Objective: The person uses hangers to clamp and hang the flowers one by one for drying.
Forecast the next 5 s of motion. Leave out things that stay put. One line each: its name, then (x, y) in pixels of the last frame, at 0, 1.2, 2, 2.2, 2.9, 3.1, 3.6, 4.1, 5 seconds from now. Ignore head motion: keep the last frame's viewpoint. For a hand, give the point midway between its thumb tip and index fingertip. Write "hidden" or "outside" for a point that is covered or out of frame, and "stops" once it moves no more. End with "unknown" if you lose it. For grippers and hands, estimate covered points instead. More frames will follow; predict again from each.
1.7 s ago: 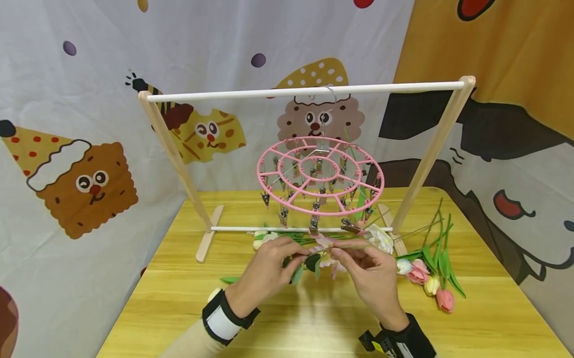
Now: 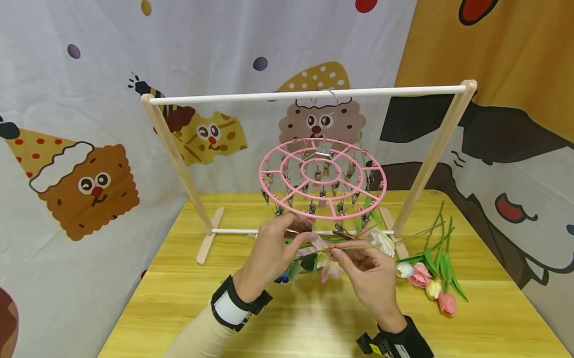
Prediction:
blue rose: (310, 255) (315, 254) (315, 253) (315, 253) (318, 252) (318, 252) (319, 252) (320, 253) (327, 249)
right hand: (340, 252) (347, 251) (348, 250) (348, 250) (350, 249) (349, 248) (351, 246) (351, 247) (355, 244)

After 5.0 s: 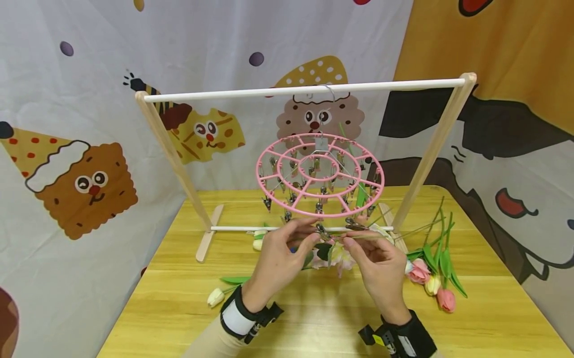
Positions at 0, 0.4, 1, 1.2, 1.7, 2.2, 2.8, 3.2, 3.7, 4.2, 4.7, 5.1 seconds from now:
blue rose: (325, 247) (332, 245) (338, 245) (339, 244) (347, 244) (350, 242) (350, 237) (350, 234) (344, 236) stops
cream tulip: (242, 281) (242, 281) (242, 281) (242, 281) (242, 281) (242, 281) (242, 281) (242, 281) (257, 275) (260, 277) (264, 276) (269, 270)
left hand: (323, 230) (317, 237) (301, 251) (297, 253) (291, 258) (285, 262) (278, 265) (271, 270) (268, 277) (268, 281) (273, 278) (282, 275)
right hand: (353, 241) (357, 237) (367, 231) (372, 227) (380, 220) (387, 212) (392, 202) (392, 204) (397, 218) (383, 237) (371, 245) (363, 249)

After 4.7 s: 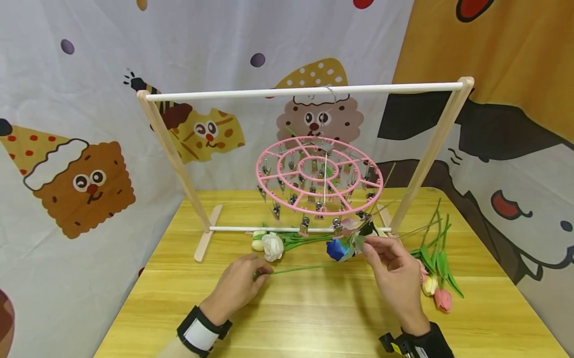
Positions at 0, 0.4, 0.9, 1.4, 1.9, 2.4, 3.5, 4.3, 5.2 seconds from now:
cream tulip: (273, 272) (282, 267) (288, 261) (300, 259) (307, 259) (310, 255) (314, 253) (314, 254) (318, 252)
left hand: (273, 278) (281, 275) (290, 268) (302, 265) (308, 266) (308, 255) (312, 226) (319, 233) (318, 234)
right hand: (371, 246) (362, 249) (350, 250) (341, 252) (344, 251) (344, 248) (343, 247) (345, 248) (351, 248)

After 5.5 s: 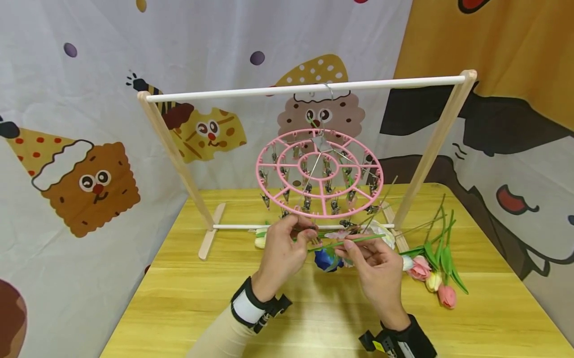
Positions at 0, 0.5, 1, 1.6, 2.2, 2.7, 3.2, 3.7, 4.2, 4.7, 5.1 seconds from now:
cream tulip: (317, 248) (318, 243) (319, 242) (319, 240) (324, 240) (327, 240) (331, 239) (340, 238) (352, 235) (360, 228) (366, 224)
left hand: (316, 231) (318, 231) (318, 230) (318, 229) (325, 229) (329, 229) (323, 236) (308, 239) (296, 242) (286, 243) (286, 244)
right hand: (351, 244) (354, 242) (356, 241) (356, 239) (356, 237) (353, 238) (362, 235) (371, 229) (383, 219) (393, 206) (399, 198)

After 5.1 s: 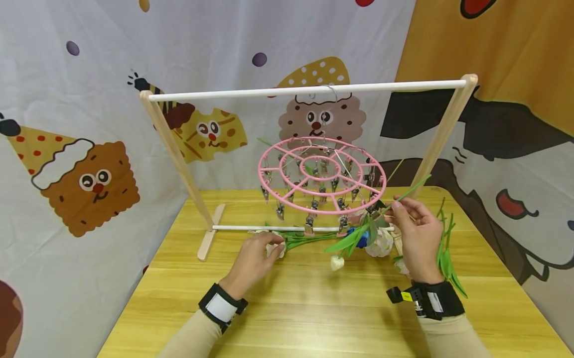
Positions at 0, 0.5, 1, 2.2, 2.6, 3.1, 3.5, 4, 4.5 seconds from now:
white rose: (296, 239) (297, 240) (302, 239) (302, 248) (302, 253) (302, 253) (298, 254) (299, 254) (305, 254)
pale yellow tulip: (261, 243) (261, 243) (261, 243) (257, 250) (252, 256) (251, 256) hidden hidden hidden
left hand: (286, 246) (300, 244) (306, 245) (305, 253) (305, 257) (304, 251) (298, 252) (291, 252) (305, 256)
right hand: (400, 201) (399, 195) (398, 196) (370, 239) (353, 253) (352, 253) (356, 251) (360, 253) (352, 255)

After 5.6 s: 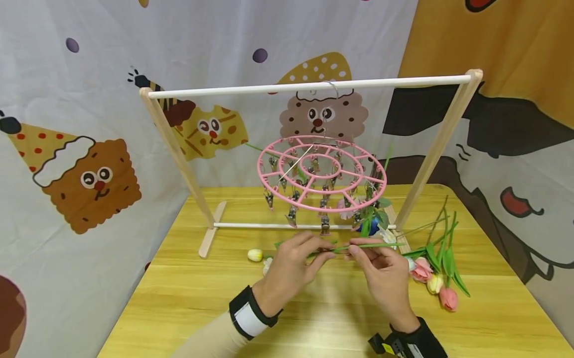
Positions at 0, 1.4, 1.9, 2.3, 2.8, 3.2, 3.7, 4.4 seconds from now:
white rose: (309, 255) (303, 252) (303, 250) (301, 249) (296, 249) (289, 250) stops
left hand: (338, 253) (360, 227) (367, 216) (368, 218) (366, 221) (357, 220) (341, 221) (343, 219)
right hand: (356, 247) (385, 230) (383, 230) (380, 231) (381, 230) (377, 231) (373, 229) (371, 226)

